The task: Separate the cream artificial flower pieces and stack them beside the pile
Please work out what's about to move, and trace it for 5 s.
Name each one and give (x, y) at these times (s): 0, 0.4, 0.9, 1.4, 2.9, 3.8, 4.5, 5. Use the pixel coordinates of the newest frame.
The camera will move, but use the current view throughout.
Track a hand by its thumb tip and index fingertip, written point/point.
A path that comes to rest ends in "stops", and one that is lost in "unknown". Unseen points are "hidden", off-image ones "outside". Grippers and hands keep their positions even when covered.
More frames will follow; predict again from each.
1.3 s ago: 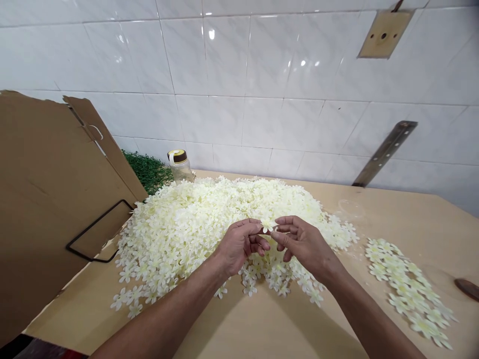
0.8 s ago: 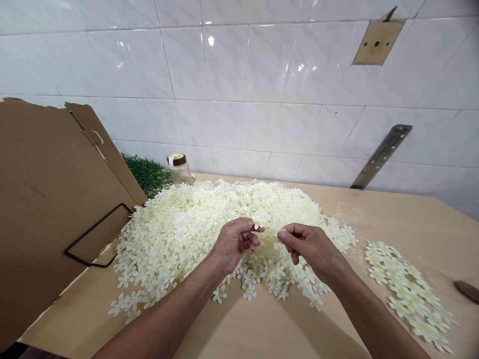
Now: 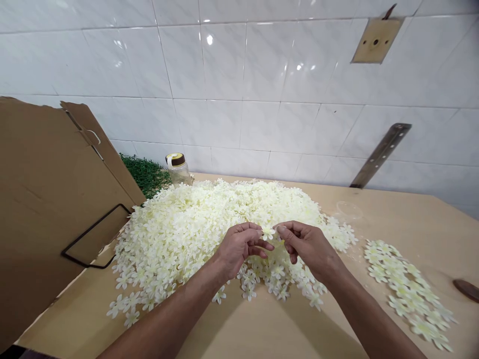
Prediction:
small stack of cream artificial flower pieces: (268, 232) (266, 232) (259, 223) (265, 229) (271, 236) (272, 239) (265, 227) (265, 228)
left hand: (263, 237)/(262, 234) (261, 233)/(259, 233) (255, 225)/(252, 226) (261, 232)/(258, 230) (269, 235)/(268, 240) (271, 237)/(273, 241) (263, 229)/(260, 232) (262, 229)/(260, 231)
right hand: (278, 227)/(278, 237) (276, 229)/(276, 238) (280, 225)/(283, 233) (279, 227)/(280, 241) (277, 231)/(276, 243) (276, 232)/(274, 236) (290, 218)/(288, 229) (284, 231)/(282, 223)

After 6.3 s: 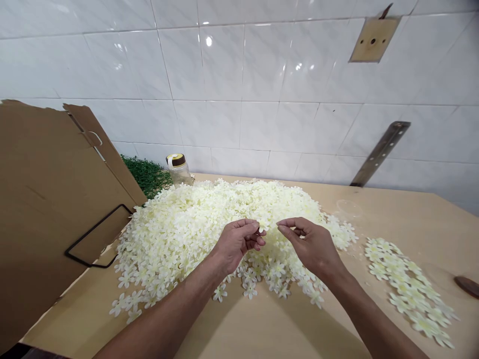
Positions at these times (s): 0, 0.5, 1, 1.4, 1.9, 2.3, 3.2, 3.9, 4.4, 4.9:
small stack of cream artificial flower pieces: (264, 226) (269, 231) (273, 235) (270, 230) (272, 234) (271, 232) (271, 234) (272, 231) (268, 231) (265, 231)
left hand: (262, 227)/(260, 229) (269, 232)/(271, 239) (273, 234)/(273, 241) (267, 231)/(267, 238) (274, 235)/(272, 240) (267, 227)/(267, 237) (271, 231)/(268, 234) (274, 237)/(270, 237) (271, 241)/(267, 237) (271, 237)/(268, 236)
right hand: (281, 227)/(279, 228) (273, 234)/(271, 231) (279, 230)/(278, 237) (284, 224)/(282, 229) (275, 230)/(276, 245) (277, 229)/(283, 245) (275, 225)/(283, 248) (279, 222)/(280, 240) (272, 235)/(270, 225) (272, 237)/(263, 229)

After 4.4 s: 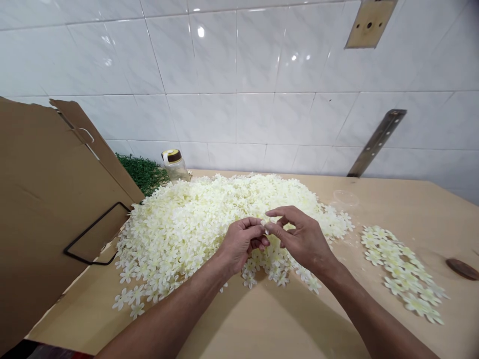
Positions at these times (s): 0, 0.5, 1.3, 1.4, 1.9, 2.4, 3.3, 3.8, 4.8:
left hand: (269, 232)/(265, 228) (268, 228)/(265, 227) (271, 228)/(266, 228) (267, 226)/(262, 226) (263, 222)/(258, 220) (267, 232)/(266, 230) (274, 229)/(272, 231) (267, 225)/(264, 229) (259, 218)/(257, 223)
right hand: (270, 225)/(267, 217) (270, 228)/(260, 221) (282, 210)/(285, 229) (283, 209)/(288, 229) (282, 211)/(282, 227) (270, 226)/(267, 221) (275, 220)/(274, 228) (273, 218)/(275, 227) (284, 211)/(285, 222)

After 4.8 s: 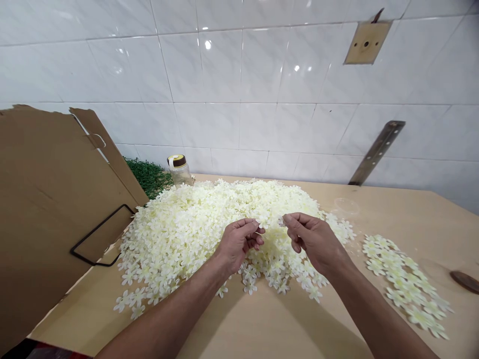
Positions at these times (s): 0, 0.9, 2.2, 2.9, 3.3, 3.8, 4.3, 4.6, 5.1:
small stack of cream artificial flower pieces: (263, 221) (268, 231) (267, 223) (268, 226) (267, 229) (268, 229) stops
left hand: (260, 224)/(258, 228) (268, 229)/(268, 237) (265, 227)/(263, 229) (268, 232)/(269, 233) (266, 228)/(265, 240) (266, 226)/(267, 239) (266, 224)/(268, 238) (267, 227)/(269, 236) (273, 231)/(274, 237)
right hand: (285, 217)/(285, 228) (274, 228)/(273, 236) (284, 218)/(285, 218) (274, 228)/(271, 228) (272, 231)/(268, 229) (272, 231)/(272, 237) (276, 227)/(276, 238) (273, 230)/(270, 233) (275, 228)/(270, 229)

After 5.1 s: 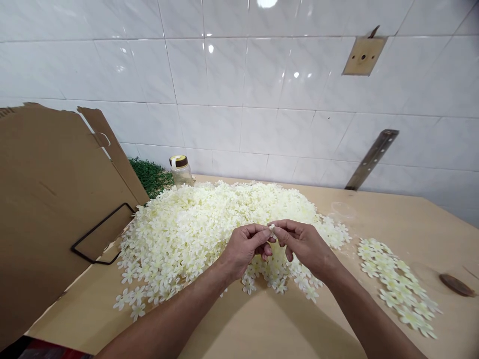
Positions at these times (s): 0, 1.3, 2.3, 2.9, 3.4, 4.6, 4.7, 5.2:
small stack of cream artificial flower pieces: (272, 229) (269, 228) (271, 227) (269, 226) (269, 225) (266, 226) (266, 225) (263, 221)
left hand: (274, 232)/(274, 238) (264, 222)/(262, 232) (270, 227)/(270, 228) (268, 223)/(266, 231) (267, 223)/(269, 232) (265, 222)/(265, 236) (265, 222)/(266, 234) (260, 219)/(263, 232)
right hand: (275, 229)/(270, 231) (277, 229)/(277, 237) (277, 222)/(278, 241) (276, 225)/(278, 222) (276, 228)/(270, 225) (273, 228)/(268, 224) (271, 227)/(266, 224) (267, 221)/(265, 225)

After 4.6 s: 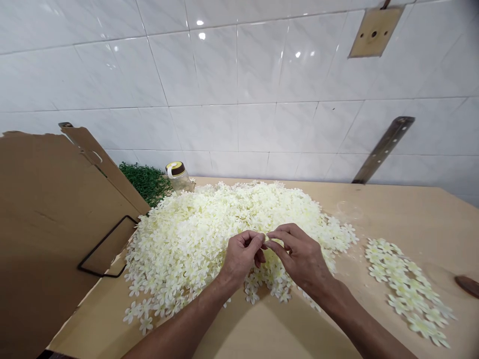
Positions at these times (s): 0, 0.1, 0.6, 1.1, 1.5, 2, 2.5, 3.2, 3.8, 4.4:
left hand: (265, 235)/(266, 247) (264, 235)/(266, 246) (260, 232)/(263, 243) (264, 234)/(265, 240) (265, 234)/(266, 239) (264, 233)/(266, 236) (262, 234)/(266, 238) stops
right hand: (273, 241)/(268, 236) (271, 240)/(267, 236) (266, 234)/(265, 236) (269, 230)/(266, 237) (271, 229)/(267, 238) (265, 228)/(264, 231) (269, 230)/(267, 236) (270, 228)/(267, 235) (267, 230)/(266, 226) (269, 236)/(274, 244)

